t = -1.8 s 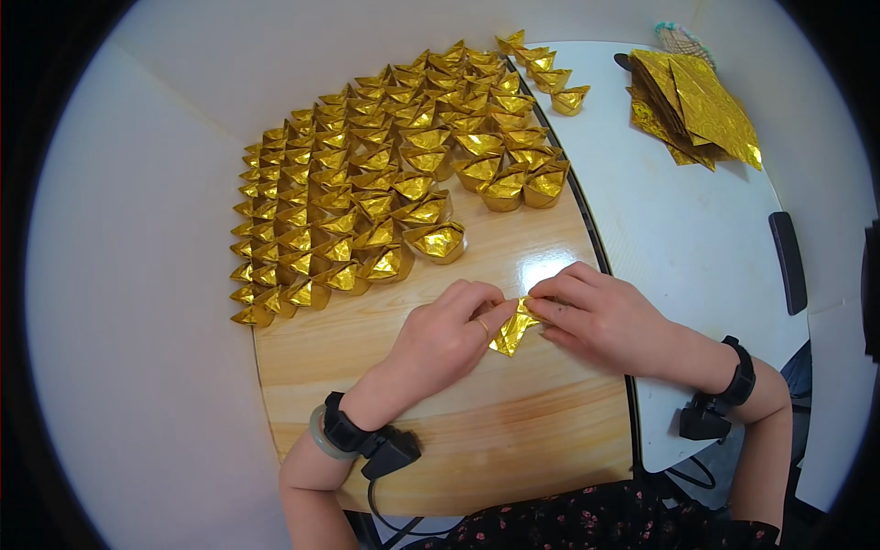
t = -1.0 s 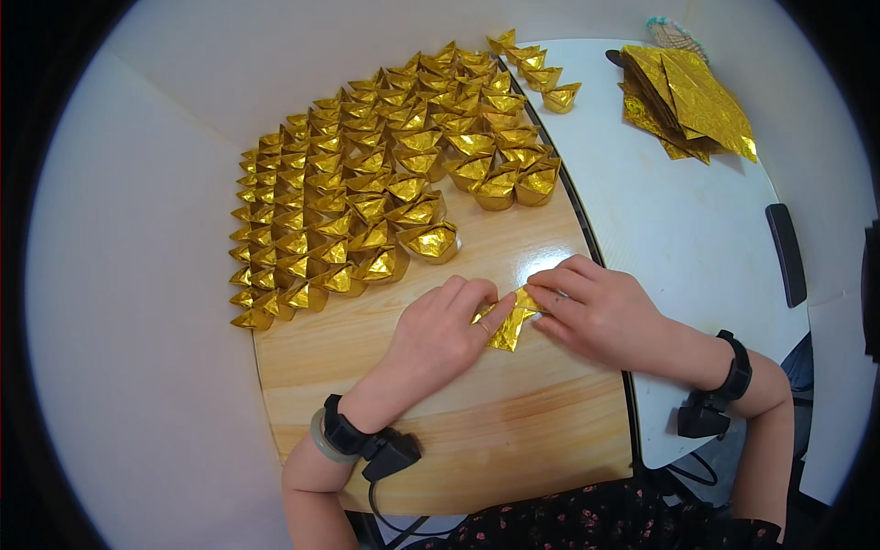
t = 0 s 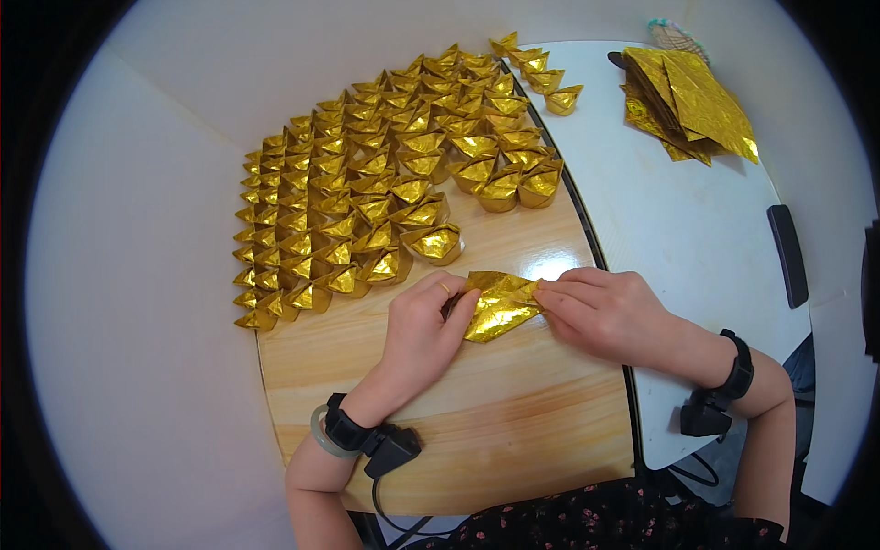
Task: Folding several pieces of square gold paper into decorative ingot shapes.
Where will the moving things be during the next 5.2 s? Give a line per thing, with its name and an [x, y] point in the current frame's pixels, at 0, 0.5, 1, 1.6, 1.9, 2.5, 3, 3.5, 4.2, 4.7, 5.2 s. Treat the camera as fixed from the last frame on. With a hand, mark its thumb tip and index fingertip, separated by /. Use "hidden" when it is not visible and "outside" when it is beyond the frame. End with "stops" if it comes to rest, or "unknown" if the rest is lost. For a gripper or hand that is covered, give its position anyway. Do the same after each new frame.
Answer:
gold paper ingot: [498, 304] [514, 317] [517, 315] [508, 331] [509, 319] [523, 323] [522, 323] [520, 316] stops
left hand: [473, 296]/[470, 289] [494, 340]/[515, 320] [505, 333]/[507, 317] [487, 326]/[498, 317] [475, 317]/[495, 308] [492, 326]/[507, 311] [501, 326]/[521, 298] [499, 326]/[504, 311] [505, 333]/[500, 295] [499, 330]/[496, 305] [507, 329]/[505, 303]
right hand: [558, 309]/[543, 292] [553, 319]/[548, 303] [546, 322]/[545, 277] [545, 338]/[530, 306] [558, 330]/[543, 320] [565, 333]/[544, 326] [540, 331]/[533, 286] [545, 311]/[534, 289] [548, 310]/[526, 291] [546, 322]/[532, 309] [538, 310]/[537, 288]

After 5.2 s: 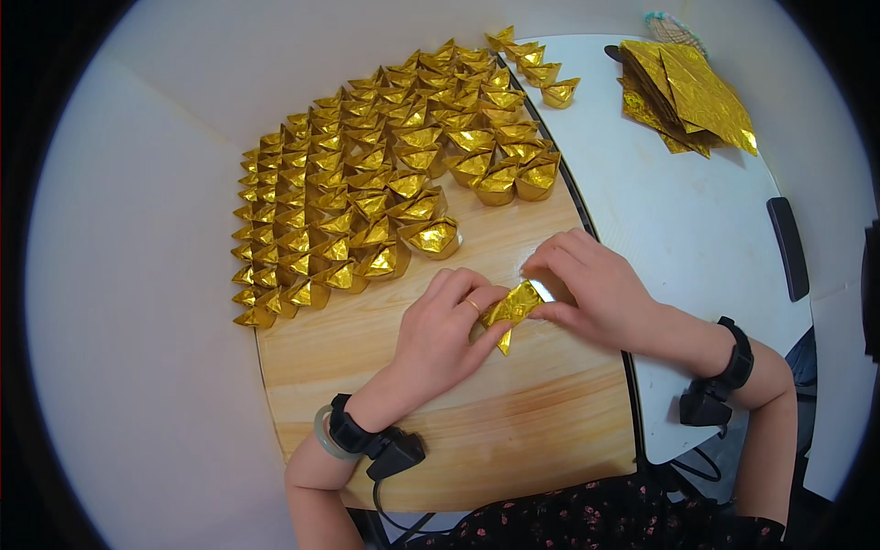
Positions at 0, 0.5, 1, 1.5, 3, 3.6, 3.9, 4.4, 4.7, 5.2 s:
gold paper ingot: [513, 309] [513, 312] [524, 301] [522, 306] [542, 295] [553, 334] [548, 334] [549, 327] [551, 330] [548, 280]
left hand: [505, 324]/[503, 298] [511, 325]/[502, 312] [501, 305]/[504, 290] [511, 298]/[512, 289] [501, 285]/[512, 264] [532, 347]/[539, 329] [535, 338]/[546, 314] [527, 335]/[537, 328] [534, 345]/[539, 324] [514, 332]/[524, 316]
right hand: [536, 304]/[535, 282] [528, 312]/[535, 297] [536, 285]/[528, 284] [529, 290]/[521, 271] [551, 264]/[523, 251] [545, 288]/[536, 266] [568, 326]/[562, 309] [582, 333]/[576, 315] [581, 330]/[569, 318] [603, 285]/[584, 284]

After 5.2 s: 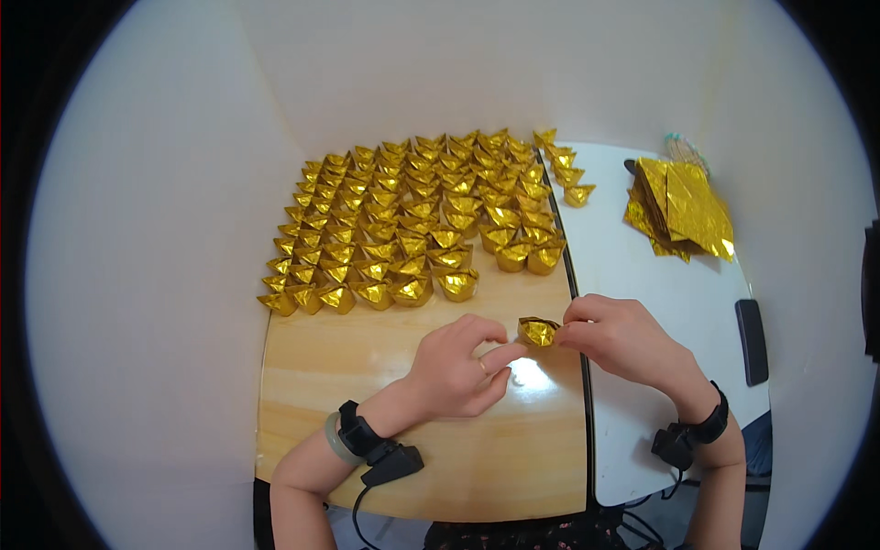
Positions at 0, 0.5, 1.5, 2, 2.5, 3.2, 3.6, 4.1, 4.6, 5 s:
gold paper ingot: [539, 331] [507, 280] stops
square gold paper sheet with tan back: hidden hidden hidden hidden [696, 203] [688, 213] [688, 197] [578, 334] [548, 368] [529, 364]
left hand: [503, 369]/[515, 355] [489, 332]/[485, 329] [478, 328]/[468, 320] [480, 331]/[469, 319] [482, 330]/[472, 325] [485, 334]/[480, 329] [485, 335]/[481, 330] [515, 404]/[533, 363] [520, 426]/[541, 369] [514, 378]/[512, 364]
right hand: [581, 347]/[566, 343] [548, 285]/[529, 271] [573, 194]/[541, 205] [576, 196]/[568, 194] [654, 244]/[690, 213] [661, 244]/[669, 233] [699, 228]/[696, 218] [588, 326]/[568, 310] [574, 332]/[566, 300] [563, 416]/[540, 352]

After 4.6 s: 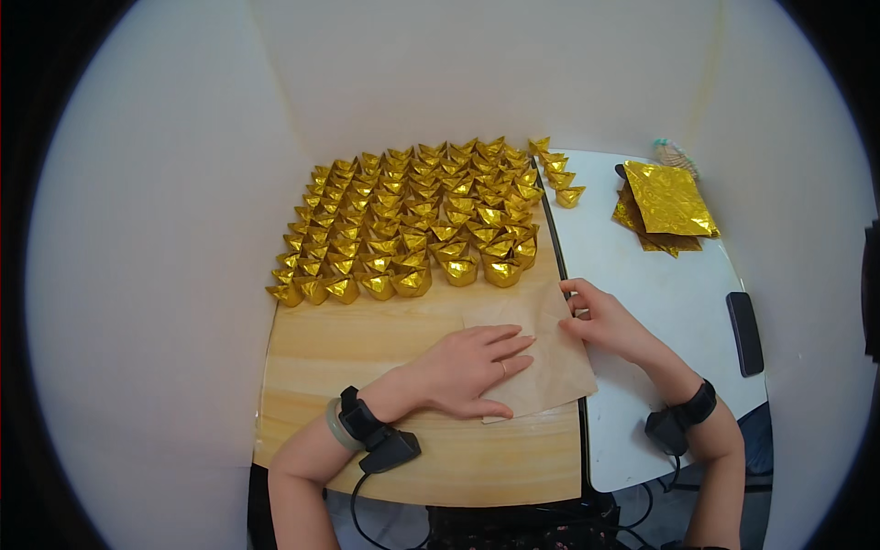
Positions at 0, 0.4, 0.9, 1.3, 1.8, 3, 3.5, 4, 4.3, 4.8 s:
square gold paper sheet with tan back: [539, 357] [520, 353] [529, 350] [517, 378] [514, 372] [519, 337] [516, 341] [511, 329] [516, 339] [512, 339]
left hand: [512, 412]/[531, 357] [506, 366]/[504, 353] [492, 363]/[502, 357] [497, 362]/[509, 356] [504, 364]/[501, 352] [489, 327]/[489, 294] [503, 359]/[513, 329] [494, 359]/[509, 345] [501, 363]/[500, 350] [505, 370]/[503, 350]
right hand: [563, 323]/[556, 295] [554, 403]/[530, 340] [574, 337]/[555, 328] [551, 425]/[538, 379] [553, 379]/[531, 348] [560, 309]/[568, 299] [540, 363]/[530, 331] [550, 354]/[538, 339] [559, 358]/[549, 350] [553, 360]/[546, 347]

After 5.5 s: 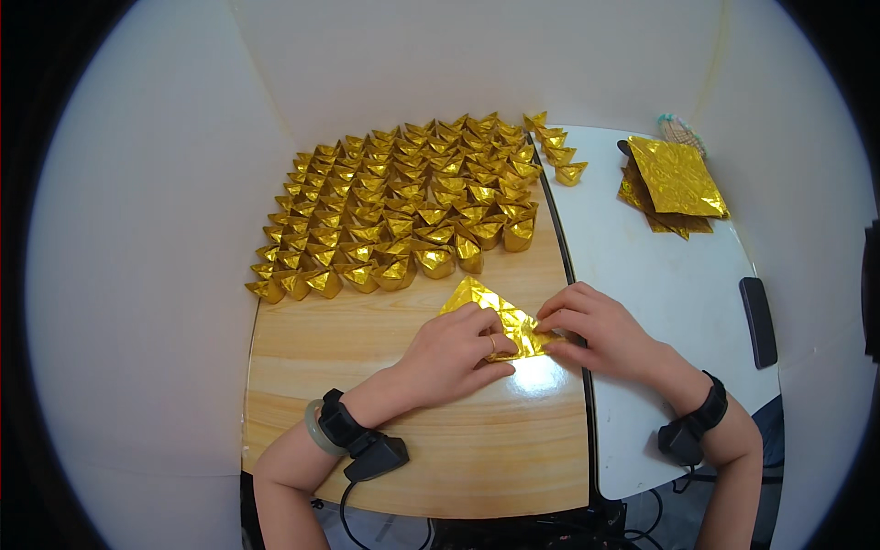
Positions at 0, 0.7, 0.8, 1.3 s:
square gold paper sheet with tan back: [498, 322] [524, 349] [525, 349] [516, 344]
left hand: [500, 363]/[507, 354] [491, 382]/[495, 373] [496, 386]/[503, 364] [492, 350]/[499, 319]
right hand: [550, 345]/[545, 332] [551, 339]/[545, 292] [554, 331]/[548, 287] [571, 328]/[549, 294]

